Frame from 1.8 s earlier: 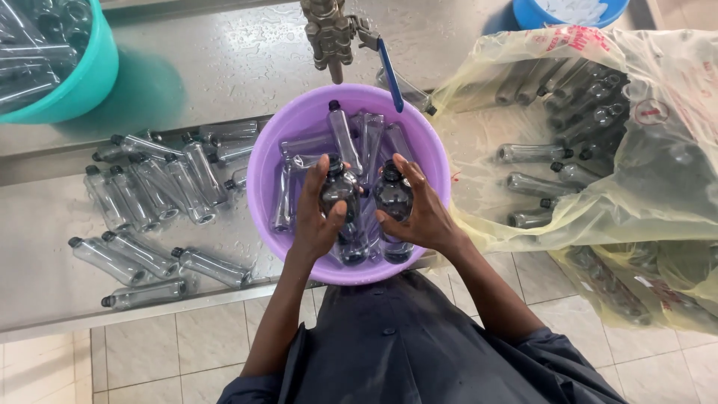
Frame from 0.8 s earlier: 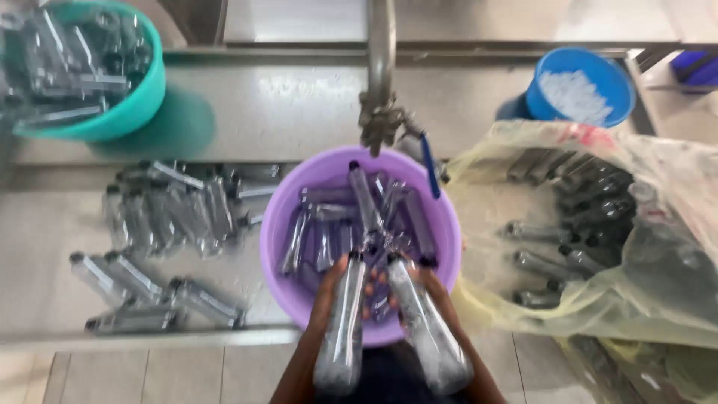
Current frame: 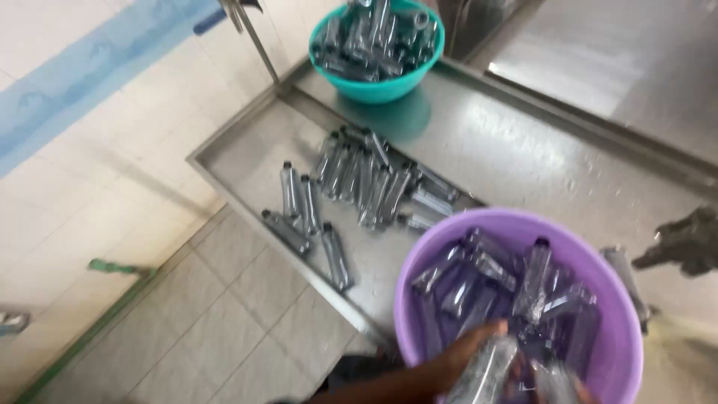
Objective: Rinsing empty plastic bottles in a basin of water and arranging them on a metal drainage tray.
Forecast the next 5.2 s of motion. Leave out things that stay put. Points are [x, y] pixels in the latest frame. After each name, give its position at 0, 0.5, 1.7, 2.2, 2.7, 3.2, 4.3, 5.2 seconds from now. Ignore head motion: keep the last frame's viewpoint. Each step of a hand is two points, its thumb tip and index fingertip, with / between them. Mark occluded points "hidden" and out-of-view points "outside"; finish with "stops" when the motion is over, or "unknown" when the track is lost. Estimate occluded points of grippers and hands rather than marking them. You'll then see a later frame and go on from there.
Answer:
clear plastic bottle with black neck: [485, 370] [475, 384] [487, 390] [452, 351] [441, 347] [389, 284] [358, 230] [360, 162]
clear plastic bottle with black neck: [555, 385] outside outside outside [472, 389] [426, 318] [360, 264] [350, 187]
clear plastic bottle with black neck: [326, 157] [326, 157] [326, 157] [326, 157] [326, 157] [326, 157] [326, 157] [295, 123]
left hand: [500, 303]/[510, 329] [499, 322]/[510, 337] [509, 334]/[529, 374] [480, 311]/[498, 339] [475, 298]/[491, 329] [411, 232]/[453, 256] [384, 251]/[376, 227] [387, 189]/[385, 170]
right hand: [536, 333]/[519, 340] [581, 394]/[533, 376] [583, 401]/[537, 378] [552, 368]/[519, 344] [518, 337]/[507, 342] [500, 352]/[513, 350] [452, 291]/[486, 280] [457, 288]/[489, 287]

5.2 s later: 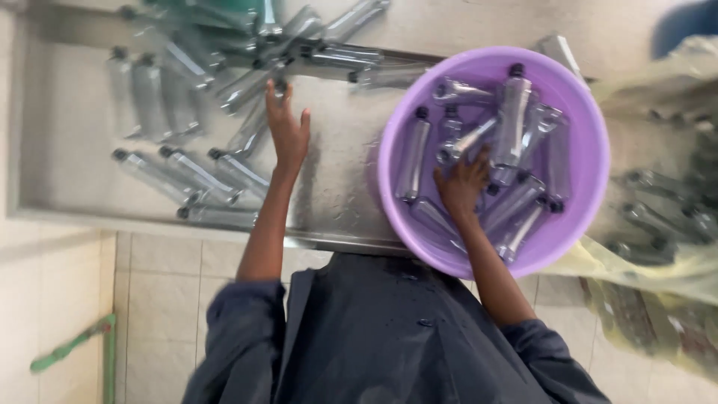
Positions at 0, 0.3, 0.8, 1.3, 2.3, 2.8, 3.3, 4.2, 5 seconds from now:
clear plastic bottle with black neck: hidden [442, 138] [446, 144] [434, 149] [431, 152] [432, 151] [432, 150] [437, 149] [463, 176]
clear plastic bottle with black neck: hidden hidden [461, 184] [454, 184] [449, 181] [452, 181] [454, 181] [472, 162] [519, 208]
clear plastic bottle with black neck: [121, 92] [119, 116] hidden hidden hidden hidden hidden hidden hidden
left hand: [308, 109]/[292, 87] [425, 194]/[437, 190] [459, 149]/[439, 128] [446, 156]/[433, 140] [438, 159]/[429, 147] [442, 157]/[432, 147] [447, 162]/[432, 143] [469, 154]/[439, 140] [494, 127]/[492, 113]
right hand: [436, 169]/[465, 150] [434, 172]/[461, 159] [455, 169]/[478, 145] [456, 159]/[474, 141] [453, 162]/[478, 141] [453, 157]/[471, 140] [458, 161]/[485, 141] [458, 171]/[480, 146] [535, 174]/[548, 135]

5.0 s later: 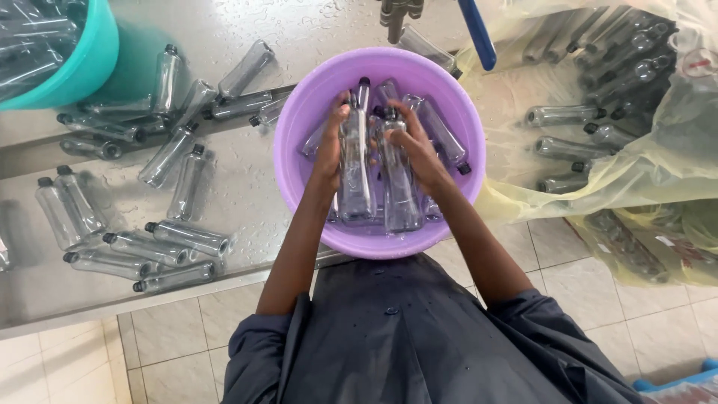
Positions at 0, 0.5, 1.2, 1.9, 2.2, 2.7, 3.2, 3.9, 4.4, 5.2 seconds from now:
clear plastic bottle with black neck: [356, 163] [358, 203] [356, 247] [364, 212] [366, 243] [367, 238] [372, 182] [368, 197] [356, 208] [292, 199]
clear plastic bottle with black neck: [398, 171] [419, 204] [454, 245] [427, 203] [461, 238] [460, 240] [444, 242] [443, 197] [391, 208] [343, 193]
left hand: [344, 110]/[347, 100] [353, 162]/[375, 168] [347, 179]/[371, 183] [347, 167]/[361, 167] [348, 175]/[378, 183] [352, 172]/[372, 177] [368, 156]/[356, 151] [352, 159]/[383, 168] [351, 164]/[390, 171] [285, 163]/[333, 156]
right hand: [391, 136]/[394, 101] [405, 161]/[390, 157] [433, 178]/[413, 186] [408, 159]/[384, 173] [434, 175]/[413, 172] [431, 184]/[417, 188] [409, 184]/[370, 197] [421, 154]/[388, 167] [418, 161]/[411, 165] [419, 193]/[443, 169]

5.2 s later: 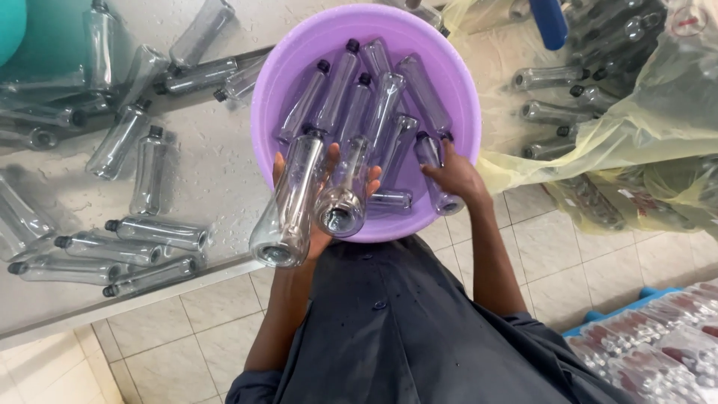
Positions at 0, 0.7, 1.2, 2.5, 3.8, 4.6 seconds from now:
clear plastic bottle with black neck: [289, 200] [256, 209] [141, 184] hidden hidden hidden
clear plastic bottle with black neck: [346, 187] [310, 182] [198, 191] [232, 180] stops
left hand: [276, 157]/[333, 147] [238, 174]/[291, 152] [172, 159]/[153, 167] [354, 140]/[344, 127] [358, 141]/[346, 129] [358, 140]/[342, 124]
right hand: [414, 172]/[436, 144] [388, 204]/[373, 173] [356, 210]/[338, 176] [364, 146]/[376, 114] stops

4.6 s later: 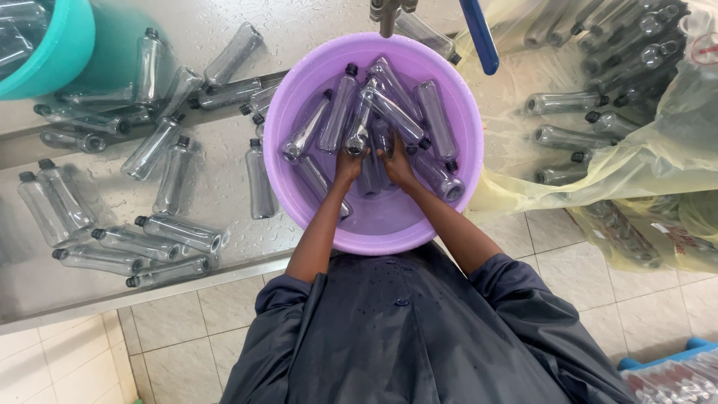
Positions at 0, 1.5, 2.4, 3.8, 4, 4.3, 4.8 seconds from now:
clear plastic bottle with black neck: [366, 166] [360, 159] [357, 213] [354, 232] [353, 216] [357, 211] [368, 224]
clear plastic bottle with black neck: [384, 148] [392, 156] [430, 218] [449, 208] [436, 209] [450, 190] [445, 213]
left hand: [374, 149]/[360, 134] [381, 169]/[351, 138] [354, 156]/[379, 166] [335, 160]/[360, 168] [339, 160]/[362, 166] [345, 153]/[373, 163] [344, 157]/[370, 164]
right hand: [377, 150]/[393, 127] [370, 170]/[401, 131] [420, 163]/[407, 145] [428, 152]/[407, 160] [424, 157]/[390, 171] [421, 155]/[411, 153] [427, 158]/[402, 162]

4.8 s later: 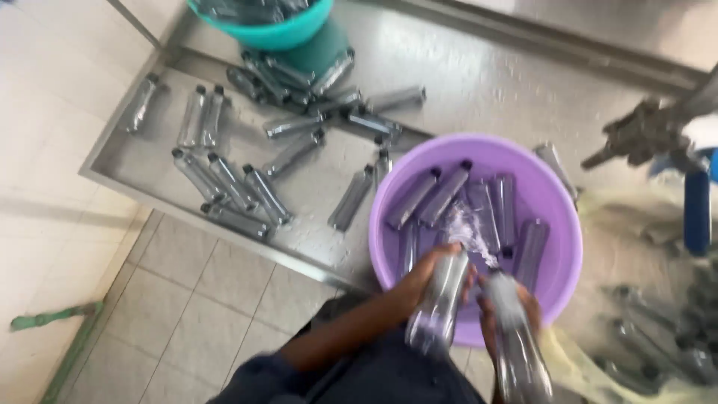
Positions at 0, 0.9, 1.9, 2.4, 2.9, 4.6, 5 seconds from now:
clear plastic bottle with black neck: [440, 301] [453, 290] [441, 280] [420, 270] [390, 237] [269, 140] [287, 135]
clear plastic bottle with black neck: [514, 337] [501, 312] [482, 298] [460, 277] [427, 239] [276, 158] [309, 148]
left hand: [453, 234]/[472, 253] [461, 239]/[478, 257] [441, 234]/[478, 262] [411, 225]/[450, 244] [377, 196]/[420, 206] [263, 129]/[228, 132] [420, 248]/[423, 232]
right hand: [523, 278]/[496, 268] [511, 267]/[491, 259] [541, 279]/[532, 256] [680, 376]/outside [522, 361]/[516, 389] [563, 298]/[577, 277] [475, 267]/[513, 270]

